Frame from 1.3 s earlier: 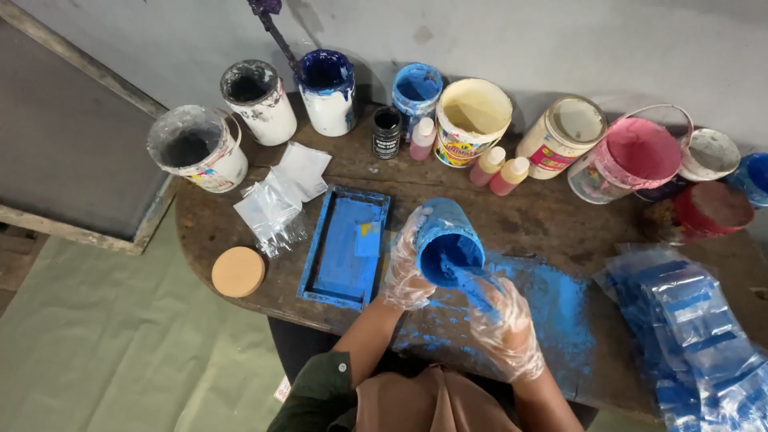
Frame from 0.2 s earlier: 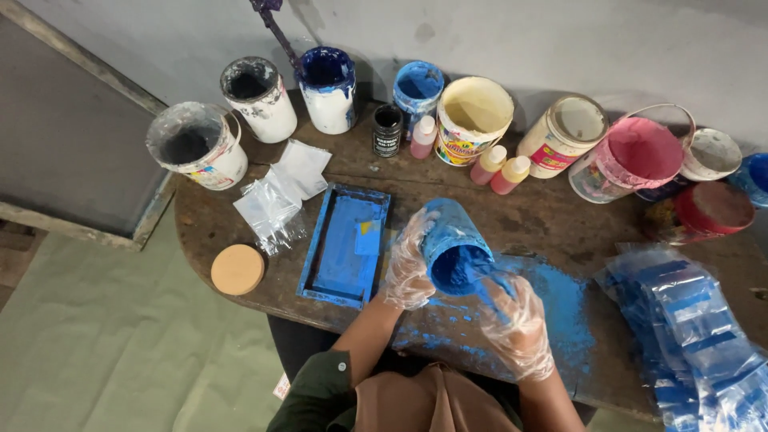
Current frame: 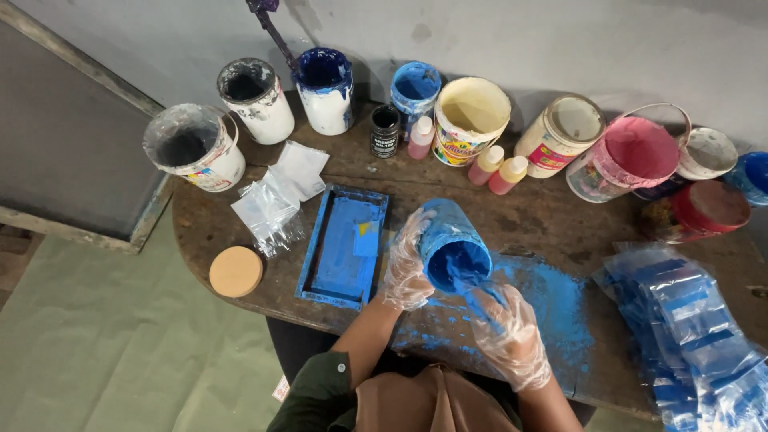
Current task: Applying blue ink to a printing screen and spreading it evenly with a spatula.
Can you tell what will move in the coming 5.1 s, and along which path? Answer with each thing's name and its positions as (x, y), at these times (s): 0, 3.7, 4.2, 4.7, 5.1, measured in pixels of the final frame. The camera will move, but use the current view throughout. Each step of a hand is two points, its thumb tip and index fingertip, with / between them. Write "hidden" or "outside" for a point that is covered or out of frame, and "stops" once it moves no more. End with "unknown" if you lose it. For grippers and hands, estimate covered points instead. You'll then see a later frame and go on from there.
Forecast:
long blue ink-covered spatula: (474, 292) hidden hidden hidden (505, 283)
left hand: (456, 276)/(429, 221) (414, 217)/(421, 218) (414, 217)/(424, 209) (412, 218)/(420, 213) (435, 241)/(424, 205)

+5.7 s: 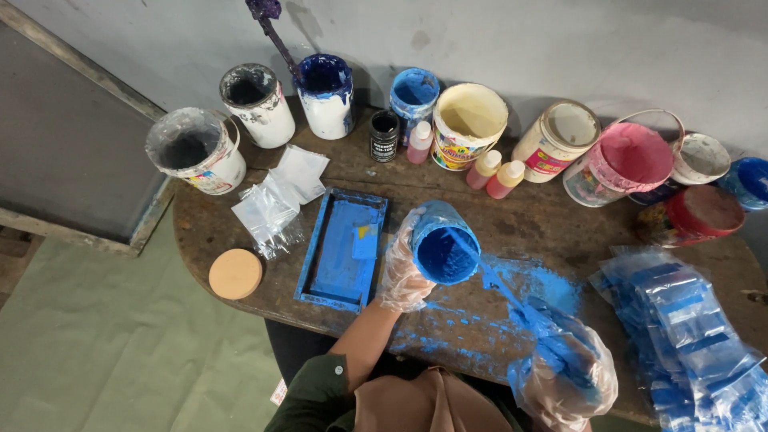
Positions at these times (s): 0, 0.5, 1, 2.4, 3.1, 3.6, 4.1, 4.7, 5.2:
blue ink cup: (444, 244) (448, 246) (452, 239) (416, 159) stops
long blue ink-covered spatula: (504, 288) (487, 283) (483, 273) (429, 116) stops
clear plastic strip: (275, 226) (275, 226) (275, 226) (275, 226) (275, 226) (275, 226) (279, 225) (407, 228) (568, 257)
left hand: (438, 247)/(423, 209) (433, 242)/(428, 211) (455, 254)/(427, 210) (365, 191)/(356, 193) (385, 216)/(374, 195) (271, 243)/(265, 241) (283, 235)/(278, 244) (441, 248)/(451, 233) (543, 232)/(570, 228)
right hand: (541, 342)/(549, 335) (535, 319)/(530, 308) (499, 287)/(517, 264) (517, 299)/(515, 277) (514, 305)/(517, 288) (511, 294)/(514, 278) (510, 295)/(509, 283) (488, 295)/(474, 270) (550, 291)/(523, 270)

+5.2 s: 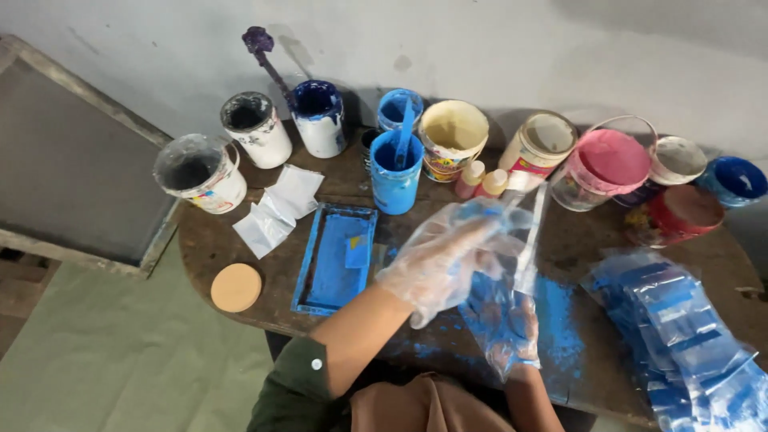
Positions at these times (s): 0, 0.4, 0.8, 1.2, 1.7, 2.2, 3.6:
clear plastic strip: (504, 246) (457, 238) (452, 269) (449, 273) (451, 276) (452, 276) (461, 277)
left hand: (489, 227)/(512, 222) (412, 227)/(417, 220) (392, 250)/(385, 248) (379, 266)/(372, 254) (371, 265)/(371, 253) (380, 277)/(384, 262) (388, 282)/(385, 266)
right hand: (526, 290)/(502, 271) (503, 280)/(496, 271) (509, 299)/(514, 291) (524, 305)/(528, 300) (530, 305)/(533, 303) (528, 305)/(531, 300) (544, 328)/(550, 310)

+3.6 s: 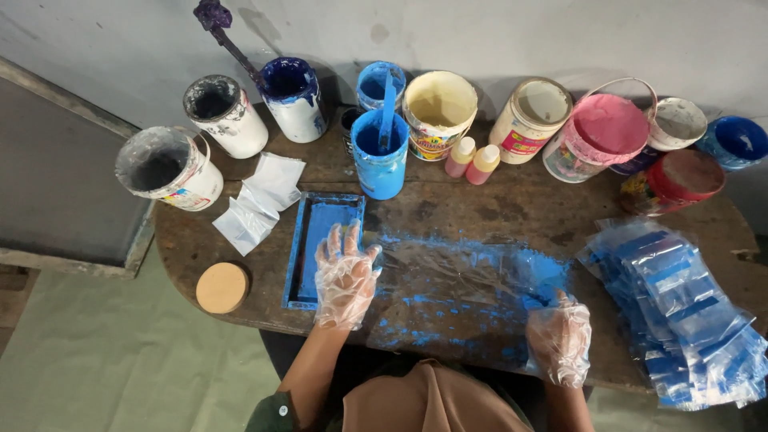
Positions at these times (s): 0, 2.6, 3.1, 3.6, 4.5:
small blue printing screen: (324, 251) (332, 253) (373, 264) (479, 272) (586, 291)
clear plastic strip: (454, 271) (433, 290) stops
left hand: (379, 272)/(374, 256) (297, 270)/(300, 260) (337, 259)/(331, 257) (445, 268)/(439, 257) (402, 261)/(396, 241)
right hand: (540, 307)/(545, 288) (585, 288)/(581, 281) (570, 294)/(580, 282) (518, 306)/(516, 289) (614, 328)/(613, 340)

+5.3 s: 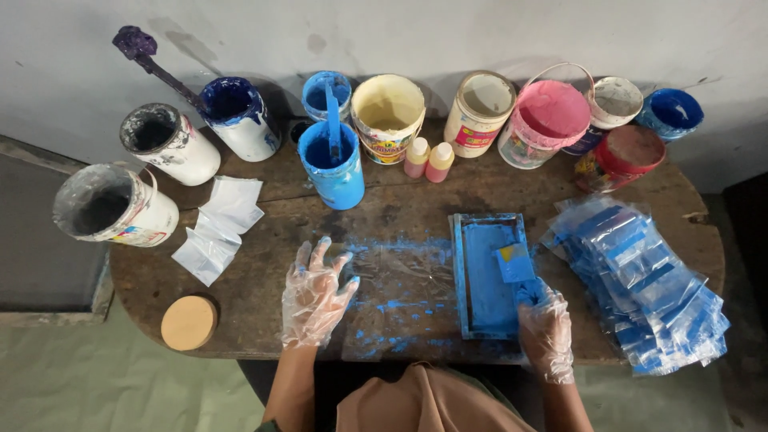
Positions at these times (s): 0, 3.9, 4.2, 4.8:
small blue and yellow squeegee: (515, 263) (499, 223) stops
left hand: (353, 282)/(344, 257) (467, 324)/(462, 283) (380, 226)/(320, 187) (361, 193)/(306, 165)
right hand: (527, 297)/(524, 302) (554, 238)/(543, 250) (557, 263)/(556, 263) (557, 272)/(549, 279)

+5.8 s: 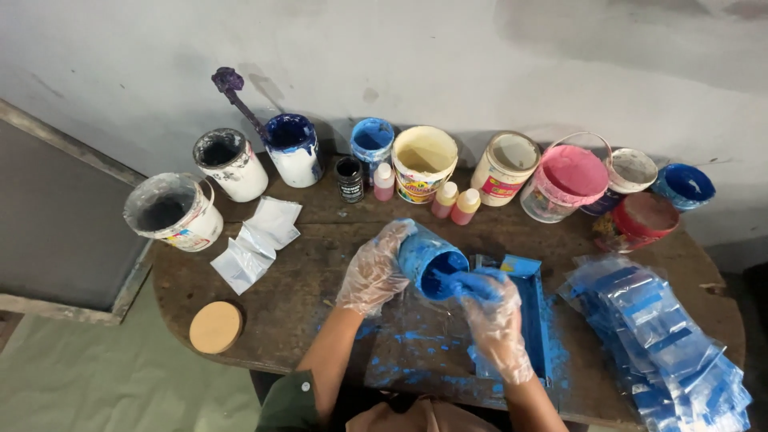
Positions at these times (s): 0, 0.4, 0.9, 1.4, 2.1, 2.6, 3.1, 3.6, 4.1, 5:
blue ink cup: (431, 263) (430, 257) (428, 245) (429, 242) (433, 242) (437, 244) (437, 243) (399, 218) (389, 217) (389, 218)
long blue ink-covered spatula: (462, 284) (471, 296) (497, 276) (495, 271) (496, 272) (495, 272) (501, 270) (563, 305) (567, 315) (570, 313)
left hand: (413, 258)/(405, 220) (415, 260)/(405, 221) (421, 254)/(400, 214) (421, 253)/(399, 214) (423, 251)/(401, 214) (423, 245)/(406, 216) (423, 244)/(406, 216) (408, 249)/(378, 206) (404, 249)/(371, 207) (399, 253)/(363, 212)
right hand: (454, 291)/(456, 277) (487, 307)/(490, 297) (537, 352)/(586, 314) (541, 308)/(545, 306) (559, 300)/(543, 315) (548, 297)/(551, 290) (563, 302)/(560, 307) (617, 357)/(643, 377) (617, 359)/(648, 349) (611, 368)/(655, 348)

